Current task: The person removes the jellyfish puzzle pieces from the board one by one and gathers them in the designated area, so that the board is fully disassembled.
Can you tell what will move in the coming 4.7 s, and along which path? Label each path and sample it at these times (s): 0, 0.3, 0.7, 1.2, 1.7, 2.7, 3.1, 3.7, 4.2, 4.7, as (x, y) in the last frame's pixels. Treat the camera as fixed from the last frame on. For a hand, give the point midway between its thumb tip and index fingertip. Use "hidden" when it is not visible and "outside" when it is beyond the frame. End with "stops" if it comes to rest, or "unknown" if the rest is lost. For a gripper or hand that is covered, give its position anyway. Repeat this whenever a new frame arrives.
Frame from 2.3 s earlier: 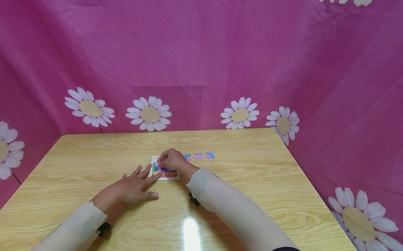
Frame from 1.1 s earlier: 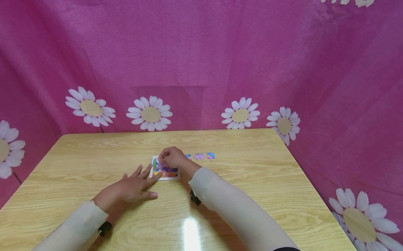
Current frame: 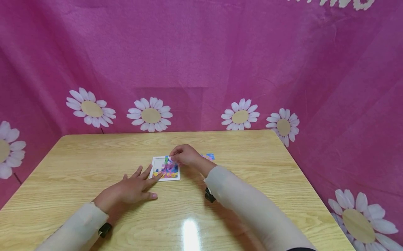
green and pink puzzle piece: (169, 160) (174, 160) (183, 162) (188, 167) stops
right hand: (174, 156) (180, 156) (188, 158) (194, 162) (193, 164) (193, 162) (186, 161) (175, 164) (172, 166) (172, 166)

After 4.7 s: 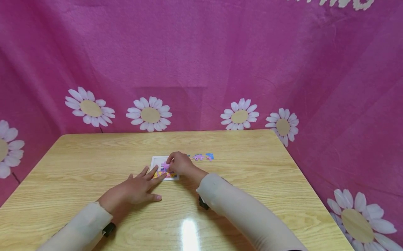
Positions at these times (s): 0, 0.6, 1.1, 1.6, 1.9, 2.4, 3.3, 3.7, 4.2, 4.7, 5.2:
pink and purple puzzle piece: (165, 167) (165, 167) (164, 166) (169, 164) (174, 164) (185, 164) (199, 166) stops
right hand: (172, 166) (172, 163) (171, 161) (175, 159) (180, 158) (189, 159) (203, 162) (204, 163) (204, 164) (204, 163) (202, 161)

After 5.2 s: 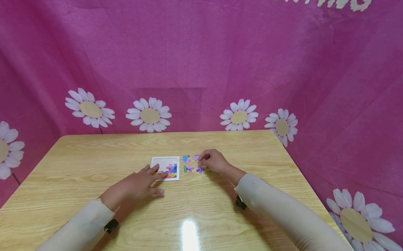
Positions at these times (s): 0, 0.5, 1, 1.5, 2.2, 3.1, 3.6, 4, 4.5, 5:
pink and blue puzzle piece: (173, 167) (173, 167) (173, 167) (173, 167) (172, 168) (171, 168) (173, 167) (175, 166) (184, 167) (194, 166)
right hand: (202, 161) (187, 162) (179, 165) (179, 165) (178, 163) (177, 163) (179, 162) (181, 162) (187, 161) (198, 161)

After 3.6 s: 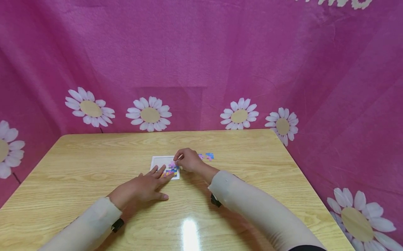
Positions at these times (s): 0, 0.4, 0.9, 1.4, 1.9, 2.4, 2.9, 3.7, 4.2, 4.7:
pink and blue puzzle piece: (173, 166) (176, 166) (184, 166) (194, 166) (204, 166) (211, 167) stops
right hand: (179, 161) (181, 161) (188, 161) (198, 161) (208, 161) (214, 162) stops

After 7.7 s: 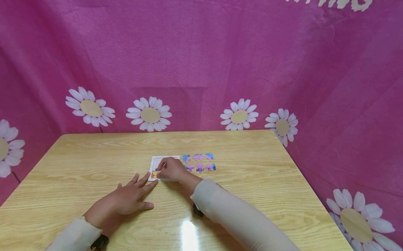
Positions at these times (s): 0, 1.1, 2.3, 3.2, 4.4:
yellow corner puzzle piece: (155, 174) (155, 173) (155, 173) (162, 172) (184, 177)
right hand: (162, 172) (162, 171) (162, 168) (168, 167) (189, 171)

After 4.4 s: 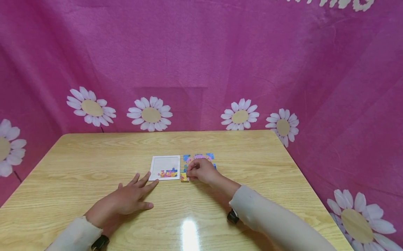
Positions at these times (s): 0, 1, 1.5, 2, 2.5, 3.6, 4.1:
right hand: (190, 171) (195, 174) (192, 171) (183, 170) (174, 169) (171, 172) (171, 171)

